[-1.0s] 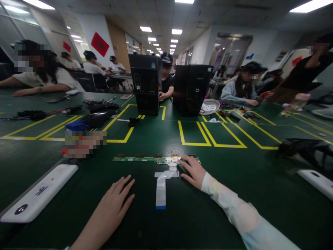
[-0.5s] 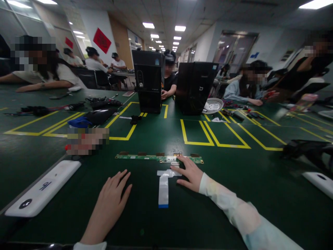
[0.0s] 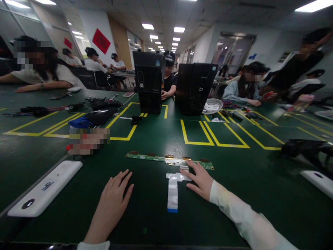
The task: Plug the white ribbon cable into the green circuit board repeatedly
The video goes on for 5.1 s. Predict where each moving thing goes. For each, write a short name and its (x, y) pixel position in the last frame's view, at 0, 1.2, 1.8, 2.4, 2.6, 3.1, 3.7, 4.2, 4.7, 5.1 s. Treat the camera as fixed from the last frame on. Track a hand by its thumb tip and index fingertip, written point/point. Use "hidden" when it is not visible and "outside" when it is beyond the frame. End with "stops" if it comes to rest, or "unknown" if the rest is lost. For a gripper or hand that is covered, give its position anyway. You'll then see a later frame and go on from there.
long green circuit board: (169, 160) hidden hidden (271, 165) (270, 165) (270, 165) (270, 165) (270, 165) (273, 166) (273, 165)
white ribbon cable with blue tip: (173, 186) hidden hidden (257, 169) (249, 167) (189, 157) (148, 187) (147, 189) stops

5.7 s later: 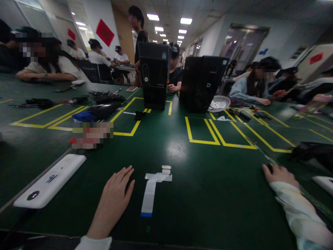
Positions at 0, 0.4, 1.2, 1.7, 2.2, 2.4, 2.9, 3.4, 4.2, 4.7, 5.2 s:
long green circuit board: (277, 165) (259, 170) (187, 153) (167, 156) (167, 155) (167, 155) (164, 155) stops
white ribbon cable with blue tip: (150, 187) (150, 187) (150, 187) (150, 187) (150, 187) (150, 187) (152, 187) (164, 189) (168, 183) stops
left hand: (134, 181)/(133, 170) (134, 183)/(133, 170) (135, 182)/(134, 169) (135, 181)/(134, 169) (134, 182)/(133, 169) (134, 182)/(133, 169) (153, 189)/(161, 175) (177, 189)/(181, 175) (181, 183)/(184, 170) (180, 182)/(183, 169) (179, 180)/(183, 169)
right hand: (262, 164)/(269, 165) (254, 180)/(256, 171) (184, 170)/(180, 158) (160, 177)/(159, 162) (172, 175)/(167, 163) (190, 170)/(184, 160) (191, 173)/(186, 161) (188, 170)/(183, 161) (188, 172)/(183, 162) unknown

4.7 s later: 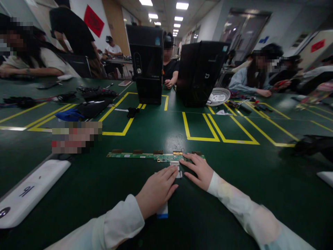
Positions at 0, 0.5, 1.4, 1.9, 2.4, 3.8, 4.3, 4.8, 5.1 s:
long green circuit board: (156, 156) (157, 157) (155, 158) (155, 160) (156, 163) (238, 178) (288, 187) (288, 167) (288, 162)
white ribbon cable with blue tip: (164, 187) (163, 187) (164, 186) (162, 186) (161, 186) (240, 206) (269, 194) (266, 164) (269, 160)
left hand: (177, 186)/(180, 171) (176, 183)/(180, 170) (177, 180)/(181, 170) (168, 171)/(173, 164) (131, 188)/(138, 175) (128, 189)/(131, 174) stops

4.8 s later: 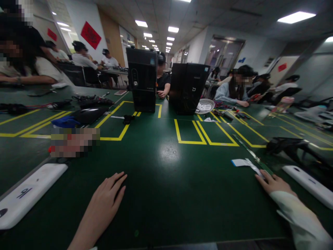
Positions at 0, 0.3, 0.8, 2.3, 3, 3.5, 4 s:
long green circuit board: (260, 163) (259, 159) (261, 162) (257, 161) (260, 162) (259, 161) (249, 167)
white ribbon cable with blue tip: (245, 162) (247, 159) (246, 162) (137, 194) stops
right hand: (255, 172)/(260, 170) (257, 168)/(261, 168) (257, 168)/(261, 169) (154, 193)/(149, 176) (242, 152)/(253, 152) (245, 155)/(255, 159) (245, 174)/(247, 169)

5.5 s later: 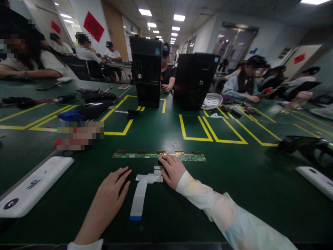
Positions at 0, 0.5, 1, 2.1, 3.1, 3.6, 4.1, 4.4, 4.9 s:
white ribbon cable with blue tip: (141, 190) (141, 190) (141, 190) (153, 189) (160, 184) stops
left hand: (129, 183)/(130, 170) (129, 183)/(130, 171) (129, 184)/(131, 171) (167, 189)/(173, 177) (176, 188)/(175, 170) (175, 185)/(177, 170) stops
right hand: (162, 171)/(159, 159) (181, 169)/(172, 160) (187, 172)/(181, 161) (183, 169)/(176, 161) stops

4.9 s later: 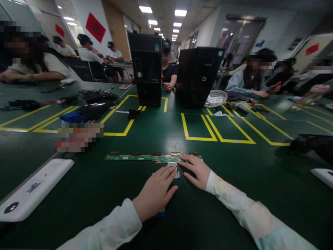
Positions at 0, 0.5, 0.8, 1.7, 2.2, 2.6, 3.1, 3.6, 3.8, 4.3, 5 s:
long green circuit board: (154, 158) (154, 159) (154, 158) (154, 159) (157, 159) (201, 168) (264, 182) (271, 178) (270, 174) (274, 172) (279, 160)
white ribbon cable with blue tip: (161, 187) (161, 186) (161, 186) (160, 186) (162, 187) (205, 199) (253, 199) (255, 188) (253, 182) (253, 174) (255, 155)
left hand: (177, 188)/(178, 170) (177, 185)/(179, 169) (171, 178)/(175, 165) (113, 187)/(113, 174) (115, 184)/(115, 171) stops
right hand: (185, 173)/(178, 163) (185, 173)/(178, 162) (185, 173)/(178, 162) (185, 172)/(177, 163) (177, 185)/(169, 171) (222, 201)/(212, 185) (277, 217)/(266, 197) (274, 203)/(268, 188) (273, 197)/(268, 184) (269, 188)/(270, 179) (265, 163)/(270, 164)

